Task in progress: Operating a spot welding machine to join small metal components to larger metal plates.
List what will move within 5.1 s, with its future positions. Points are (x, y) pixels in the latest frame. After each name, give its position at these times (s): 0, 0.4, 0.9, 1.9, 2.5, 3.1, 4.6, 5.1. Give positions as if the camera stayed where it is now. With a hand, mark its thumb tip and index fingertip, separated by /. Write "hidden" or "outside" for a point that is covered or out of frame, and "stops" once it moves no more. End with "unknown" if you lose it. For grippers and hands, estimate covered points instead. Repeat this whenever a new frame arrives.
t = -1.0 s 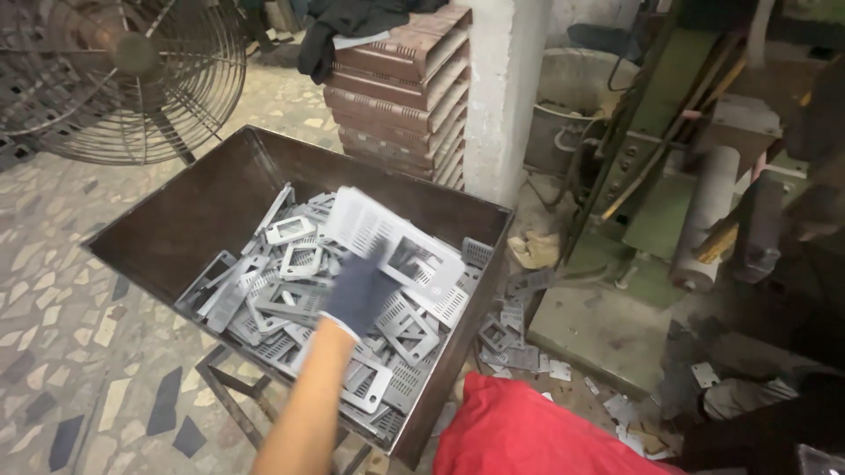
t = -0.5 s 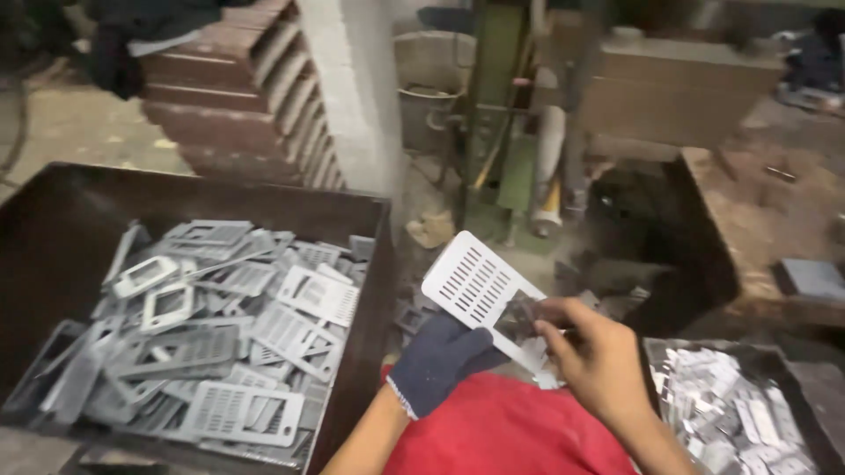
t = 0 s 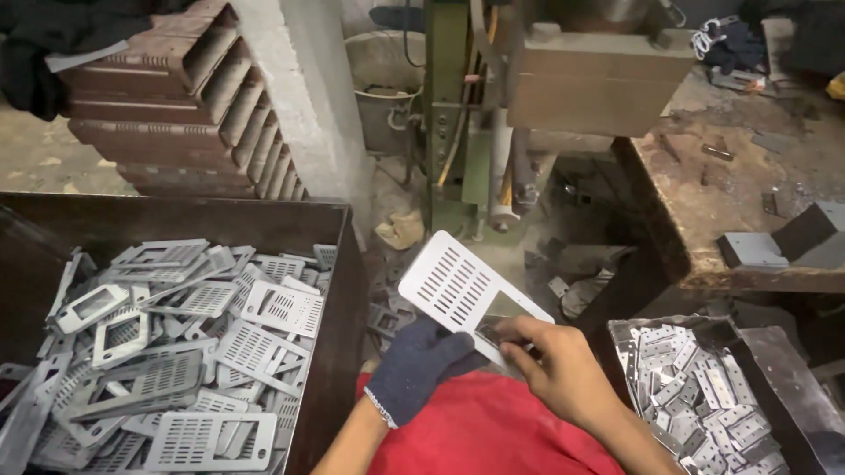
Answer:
slotted grey metal plate with window: (475, 298) (468, 278) (478, 265) (502, 174) (496, 175) (504, 171) (415, 174) (447, 255)
small metal hinge strip: (494, 329) (495, 305) (509, 290) (531, 186) hidden hidden hidden hidden
small square grey metal flap: (755, 248) (755, 248) (755, 248) (755, 248) (755, 248) (755, 248) (755, 248) (773, 241)
left hand: (462, 340)/(471, 326) (455, 311)/(457, 292) (453, 303)/(466, 298) (477, 193)/(480, 184) (479, 186)/(481, 186) (453, 204)/(454, 170) (451, 225)/(439, 197) unknown
right hand: (505, 349)/(500, 331) (534, 332)/(522, 321) (557, 318)/(549, 307) (586, 204)/(583, 205) (578, 194)/(575, 192) (595, 187)/(591, 189) (762, 252)/(772, 258) (766, 253)/(821, 249)

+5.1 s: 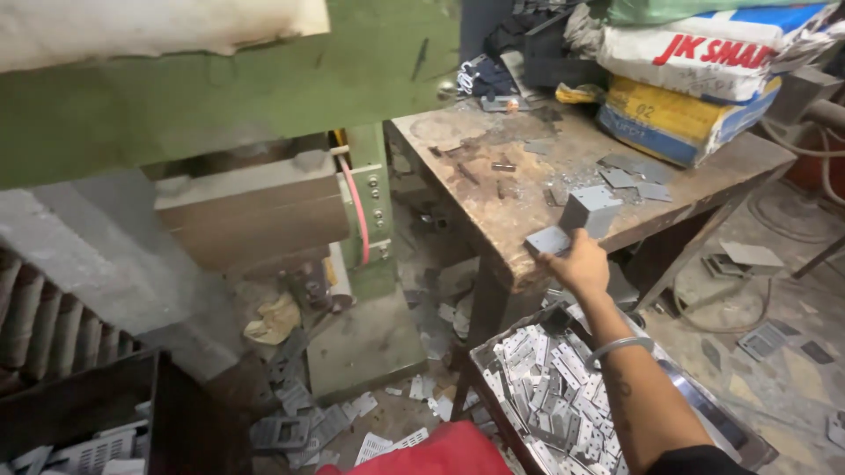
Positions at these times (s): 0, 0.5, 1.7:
slotted grey metal plate with window: (268, 364) (328, 424) (352, 387)
small metal hinge strip: hidden (308, 448) (319, 410)
small square grey metal flap: (549, 240) (399, 303) (363, 408)
right hand: (542, 255)/(573, 240) (406, 336)/(425, 287) (381, 394)/(379, 384)

